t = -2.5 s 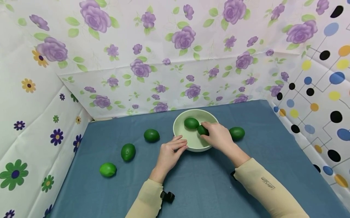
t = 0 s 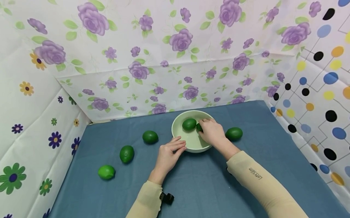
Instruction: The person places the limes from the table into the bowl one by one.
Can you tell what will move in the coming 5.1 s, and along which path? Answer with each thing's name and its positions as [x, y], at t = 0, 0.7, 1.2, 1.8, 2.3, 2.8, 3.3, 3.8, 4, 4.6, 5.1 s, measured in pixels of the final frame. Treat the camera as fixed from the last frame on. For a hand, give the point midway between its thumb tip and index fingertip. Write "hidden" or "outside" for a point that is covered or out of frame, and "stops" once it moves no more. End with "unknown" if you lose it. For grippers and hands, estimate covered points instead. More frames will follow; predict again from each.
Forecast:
right hand: [196, 127] [195, 126] [194, 127] [193, 128] [194, 126] [192, 125] [195, 123] [206, 121] [210, 123] [229, 127] [225, 131]

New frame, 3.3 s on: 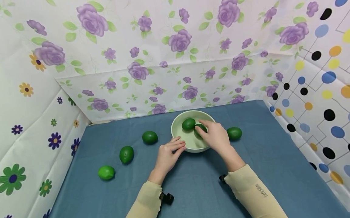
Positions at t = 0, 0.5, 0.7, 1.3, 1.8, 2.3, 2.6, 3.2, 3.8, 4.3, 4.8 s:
right hand: [194, 123] [205, 121] [209, 123] [229, 127] [225, 131] [226, 132] [229, 132] [230, 135] stops

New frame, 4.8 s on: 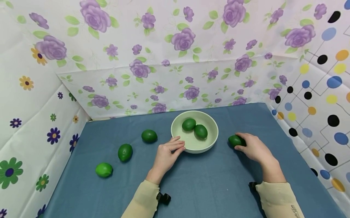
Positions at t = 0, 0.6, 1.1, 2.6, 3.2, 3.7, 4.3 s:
dark green lime: [237, 142] [237, 141] [238, 138] [239, 132] [224, 130] [216, 131] [205, 134]
right hand: [230, 139] [231, 139] [231, 136] [234, 129] [219, 128] [211, 129] [198, 133]

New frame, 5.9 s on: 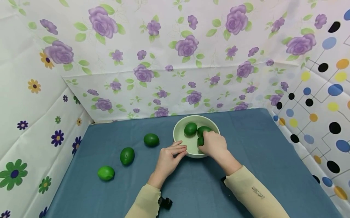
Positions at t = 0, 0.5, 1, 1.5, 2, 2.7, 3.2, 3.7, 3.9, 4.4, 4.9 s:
left hand: [185, 149] [185, 149] [185, 149] [185, 149] [185, 149] [185, 149] [182, 147] [156, 151] [138, 153] [107, 163] [109, 168]
right hand: [200, 142] [199, 140] [198, 138] [198, 134] [207, 141] [208, 150] stops

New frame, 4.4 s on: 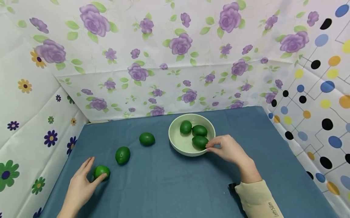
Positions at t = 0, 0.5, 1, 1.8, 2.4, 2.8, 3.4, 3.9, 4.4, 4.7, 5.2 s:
bright green lime: [102, 173] [102, 173] [102, 173] [102, 173] [102, 173] [103, 167] [118, 160] [131, 156] [149, 153] [160, 151] [172, 148]
left hand: [102, 163] [104, 168] [104, 169] [104, 170] [104, 170] [105, 165] [119, 157] [132, 154] [150, 152] [161, 150] [172, 147]

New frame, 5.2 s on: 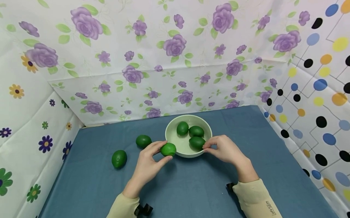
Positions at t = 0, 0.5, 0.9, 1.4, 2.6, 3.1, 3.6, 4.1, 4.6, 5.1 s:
bright green lime: [168, 150] [179, 147] [183, 144] [185, 143] [186, 147] stops
left hand: [168, 149] [179, 146] [183, 142] [186, 141] [188, 146] [189, 147] [189, 145] [189, 144] [190, 143] [189, 141]

